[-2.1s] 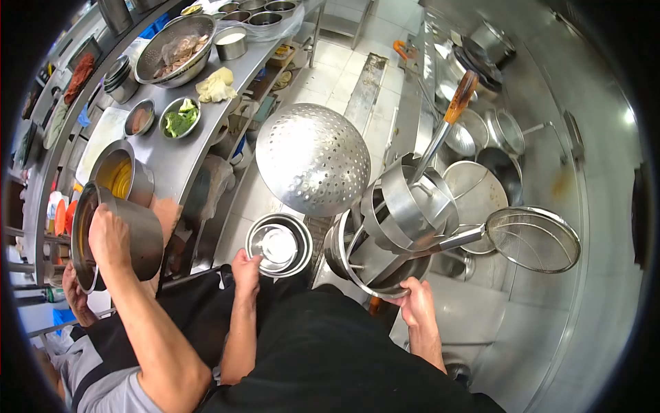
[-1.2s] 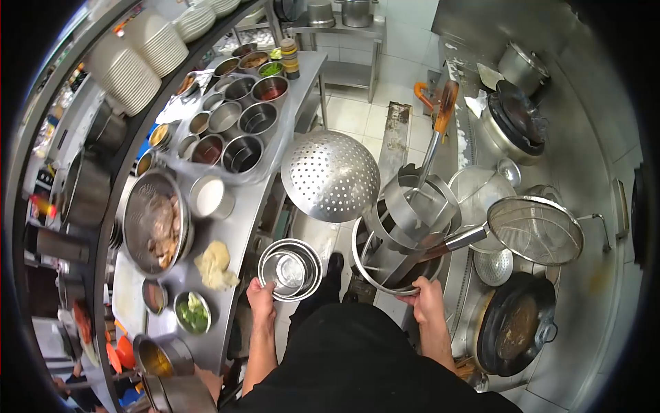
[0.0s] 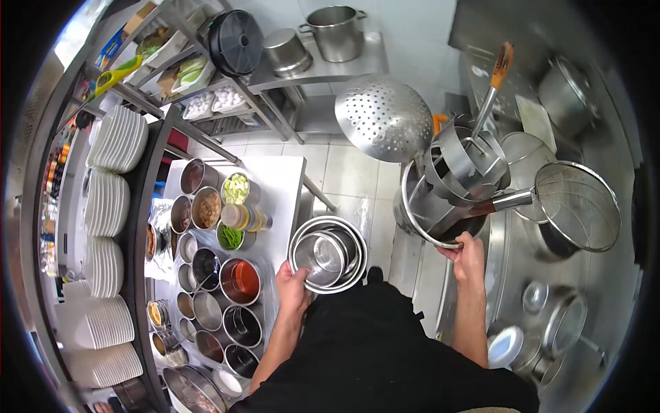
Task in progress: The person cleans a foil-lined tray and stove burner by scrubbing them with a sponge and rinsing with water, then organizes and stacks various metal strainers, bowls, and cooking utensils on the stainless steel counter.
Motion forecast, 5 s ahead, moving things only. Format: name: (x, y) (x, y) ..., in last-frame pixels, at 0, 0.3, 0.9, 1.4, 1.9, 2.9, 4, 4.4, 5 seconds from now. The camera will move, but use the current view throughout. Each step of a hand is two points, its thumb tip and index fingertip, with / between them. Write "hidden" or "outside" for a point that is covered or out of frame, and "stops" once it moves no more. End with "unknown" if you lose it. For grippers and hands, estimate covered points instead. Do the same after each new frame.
stack of nested steel bowls: (327, 255) (310, 171) (294, 61) (306, 49) (305, 61) (301, 59) (301, 59) hidden hidden
steel pot filled with strainers and utensils: (448, 198) (411, 107) (378, 28) (365, 26) (350, 33) (350, 30) (350, 30) (350, 30) hidden
large perforated steel skimmer: (384, 119) (355, 50) (332, 5) (319, 18) (300, 31) (306, 29) (306, 29) (306, 29) hidden
left hand: (306, 270)/(303, 260) (294, 191)/(289, 183) (286, 77)/(281, 76) (296, 58)/(292, 59) (293, 59)/(291, 60) (275, 63)/(271, 68) (413, 31)/(417, 20) (420, 54)/(427, 49) (475, 69)/(482, 68)
right hand: (458, 235)/(453, 237) (443, 148)/(436, 147) (403, 54)/(400, 56) (386, 45)/(384, 45) (372, 51)/(370, 51) (373, 41)/(381, 47) (466, 120)/(467, 128) (440, 91)/(442, 94) (494, 196)/(496, 205)

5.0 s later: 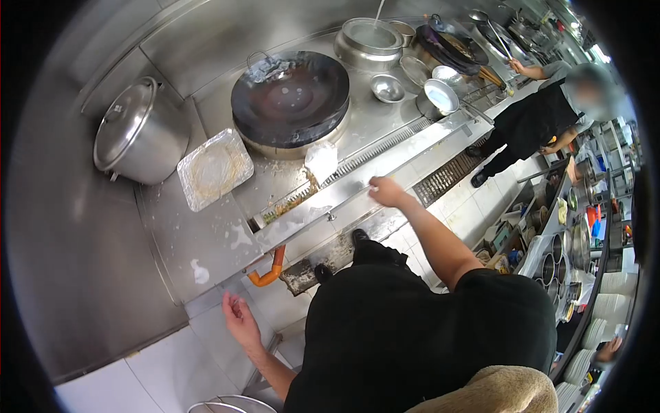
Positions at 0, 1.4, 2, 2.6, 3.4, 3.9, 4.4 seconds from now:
foil-lined tray: (216, 169) (216, 169) (216, 169) (216, 169) (216, 169) (209, 179) (205, 180)
steel bowl of soapy water: (438, 99) (418, 102) (369, 128) (363, 132) stops
blue sponge: (439, 98) (439, 98) (439, 98) (367, 117) (244, 168) (192, 206) (182, 195)
left hand: (242, 301)/(228, 293) (331, 243)/(317, 231) (263, 286)/(251, 275) (228, 240)/(217, 234) unknown
right hand: (371, 192)/(370, 184) (408, 116)/(407, 118) (360, 147)/(360, 147) (364, 139)/(359, 123) (235, 172)/(236, 160) (198, 209)/(193, 202) (185, 193)/(183, 190)

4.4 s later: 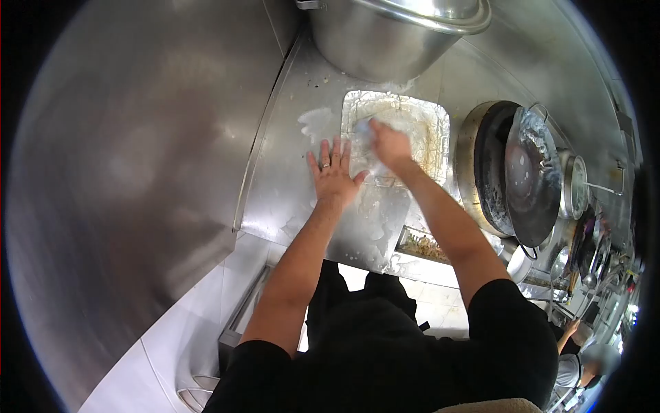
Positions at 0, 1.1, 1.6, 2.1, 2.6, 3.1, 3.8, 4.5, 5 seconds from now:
foil-lined tray: (396, 137) (376, 128) (377, 132) (371, 130) (378, 129) (379, 129) (413, 117) (375, 155) (375, 158)
blue sponge: (365, 128) (424, 96) (422, 141) (419, 128) (362, 153) (364, 152) (469, 156) (515, 265) (521, 260)
right hand: (374, 135)/(373, 126) (419, 104)/(422, 101) (423, 150)/(427, 144) (422, 139)/(423, 131) (375, 161)/(371, 150) (375, 165)/(375, 159) (475, 182)/(490, 171) (517, 273)/(523, 268) (522, 261)/(521, 260)

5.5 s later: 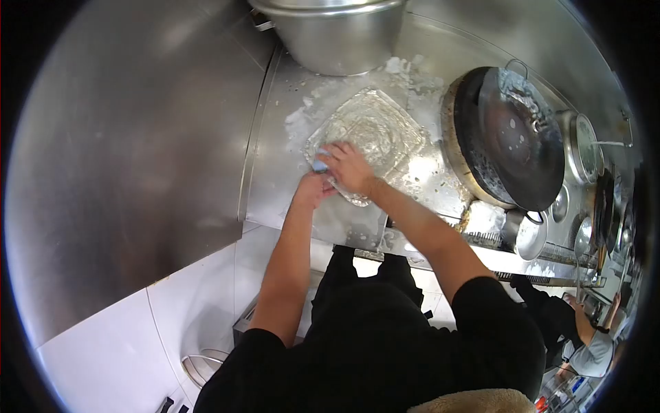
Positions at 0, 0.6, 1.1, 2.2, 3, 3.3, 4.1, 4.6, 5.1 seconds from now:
foil-lined tray: (366, 142) (360, 147) (369, 145) (444, 145) (449, 163) (452, 164) (436, 141) (409, 127) (422, 103)
blue sponge: (321, 163) (393, 145) (400, 190) (524, 232) stops
small steel bowl: (560, 203) (560, 203) (560, 203) (581, 197) (589, 148) (594, 140) (457, 65) (429, 38) (432, 1)
left hand: (328, 170)/(330, 169) (328, 169)/(329, 167) (337, 160)/(333, 153) (434, 145)/(419, 138) (443, 164)/(431, 162) (445, 150)/(428, 149) (442, 98)/(429, 85) (412, 74)/(412, 71) (418, 59)/(413, 50)
right hand: (333, 169)/(321, 157) (396, 153)/(395, 138) (412, 212)/(413, 198) (577, 214)/(587, 207) (587, 160)/(587, 156) (592, 151)/(589, 146) (467, 90)/(460, 83) (433, 64)/(426, 57) (445, 31)/(448, 28)

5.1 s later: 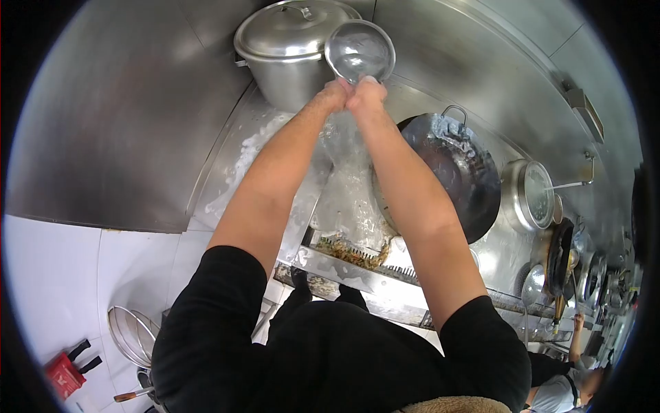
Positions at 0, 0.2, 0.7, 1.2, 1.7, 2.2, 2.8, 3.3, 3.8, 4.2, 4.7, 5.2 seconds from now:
foil-lined tray: (343, 139) (345, 144) (408, 119) (356, 136) (338, 138) (331, 129) (345, 106) (351, 88) (346, 95) (287, 106) (273, 187) (245, 247)
small steel bowl: (360, 53) (363, 52) (543, 155) (551, 196) (544, 178) (466, 109) (395, 56) (485, 80) (513, 280) (482, 284) hidden hidden
left hand: (344, 102)/(344, 95) (353, 105)/(356, 98) (378, 97)/(380, 92) (331, 114)/(319, 116) (304, 111)/(299, 102) (335, 98)/(325, 85) (347, 74)/(344, 72) (348, 58)/(342, 52) (305, 57)/(294, 54) (232, 82)/(221, 86) (235, 204)/(232, 197) (198, 282)/(187, 270)
right hand: (362, 77)/(370, 75) (377, 73)/(384, 68) (533, 172)/(540, 171) (543, 205)/(552, 212) (539, 189)/(536, 187) (474, 124)/(465, 123) (398, 66)/(415, 69) (481, 102)/(505, 93) (505, 289)/(514, 293) (490, 290)/(495, 294) (430, 220)/(441, 194) (287, 230)/(285, 215)

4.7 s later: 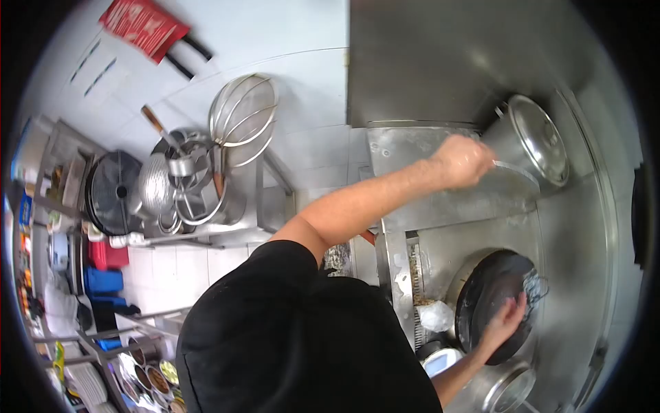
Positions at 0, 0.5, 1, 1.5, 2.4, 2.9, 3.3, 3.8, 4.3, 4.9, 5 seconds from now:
foil-lined tray: (505, 188) (447, 189) (489, 190) (487, 91) (298, 49) (219, 86) (150, 91) (145, 126) (171, 141) stops
left hand: (490, 168)/(489, 164) (404, 159)/(412, 146) (298, 212)/(299, 205) (196, 241)/(197, 245) (122, 171)/(126, 167) (119, 165)/(122, 148) (99, 134)/(102, 130) (127, 142)/(127, 140) (141, 150)/(138, 145) (137, 200)/(142, 195) (130, 200)/(136, 193)
right hand: (509, 302)/(525, 297) (471, 211)/(477, 205) (511, 203)/(513, 200) (504, 122)/(515, 124) (263, 65)/(298, 56) (183, 119)/(194, 111) (116, 120)/(120, 114) (132, 139)/(137, 134) (142, 140)/(145, 125) (192, 151)/(194, 147) (190, 154)/(192, 151)

